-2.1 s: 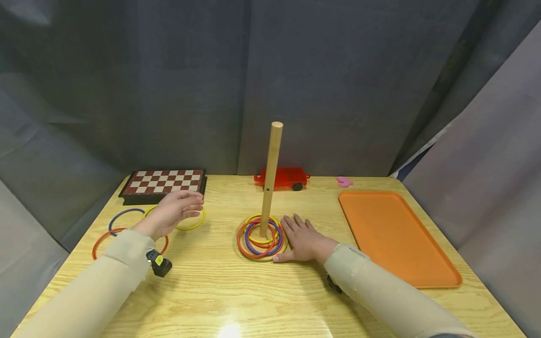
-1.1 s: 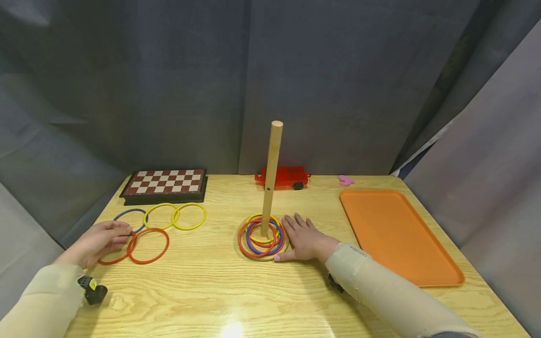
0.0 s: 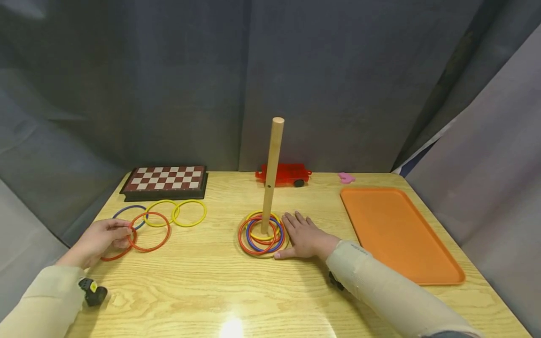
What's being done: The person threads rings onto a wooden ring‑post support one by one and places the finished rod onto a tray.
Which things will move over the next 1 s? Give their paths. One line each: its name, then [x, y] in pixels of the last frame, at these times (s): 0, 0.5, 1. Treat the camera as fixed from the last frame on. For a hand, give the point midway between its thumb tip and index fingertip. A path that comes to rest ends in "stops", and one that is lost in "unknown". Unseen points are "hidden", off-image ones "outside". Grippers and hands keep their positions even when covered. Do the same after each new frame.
red plastic ring: [150, 232] [178, 203] [227, 153]
left hand: [145, 226] [171, 198] [217, 154]

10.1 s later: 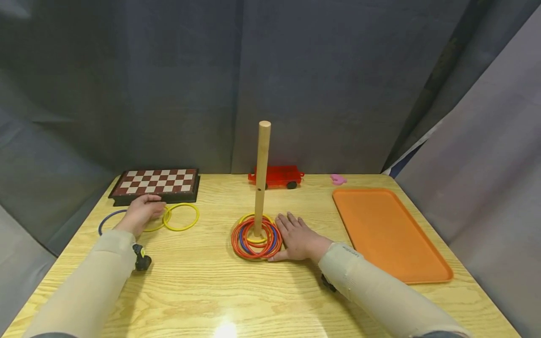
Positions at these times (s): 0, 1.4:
yellow plastic ring: [181, 217] [190, 186]
left hand: [175, 200] [186, 182]

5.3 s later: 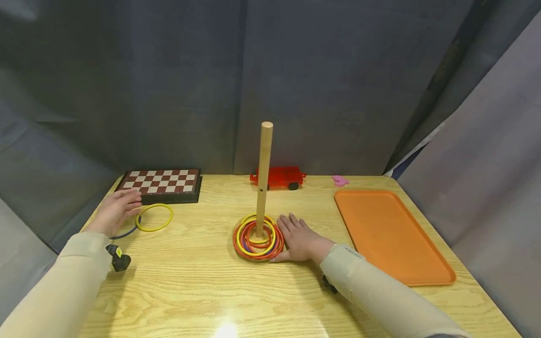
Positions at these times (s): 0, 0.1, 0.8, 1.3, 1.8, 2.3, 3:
yellow plastic ring: [154, 217] [154, 217] [154, 217] [154, 217] [152, 218] [152, 209] [192, 158]
left hand: [152, 190] [147, 193] [146, 209] [148, 215] [149, 214] [148, 204] [186, 157]

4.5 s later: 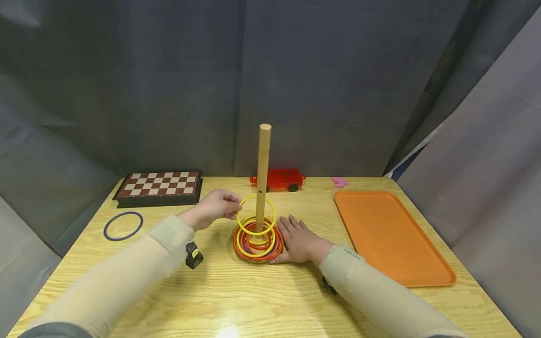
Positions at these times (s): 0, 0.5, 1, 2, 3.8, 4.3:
yellow plastic ring: [256, 215] [259, 230] stops
blue plastic ring: [123, 225] [123, 225] [123, 225] [123, 225] [129, 219] [170, 165]
left hand: [250, 203] [255, 216] [244, 213] [158, 186] [124, 215] [165, 163]

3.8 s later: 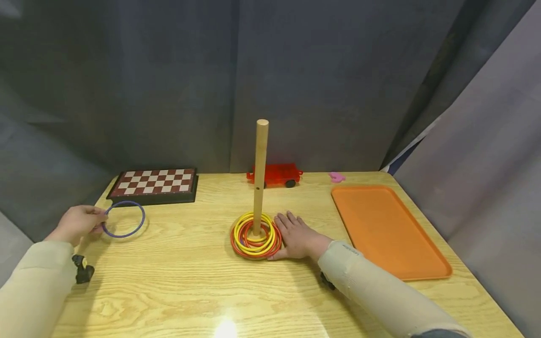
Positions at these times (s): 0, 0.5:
blue plastic ring: [123, 219] [164, 163]
left hand: [118, 214] [159, 160]

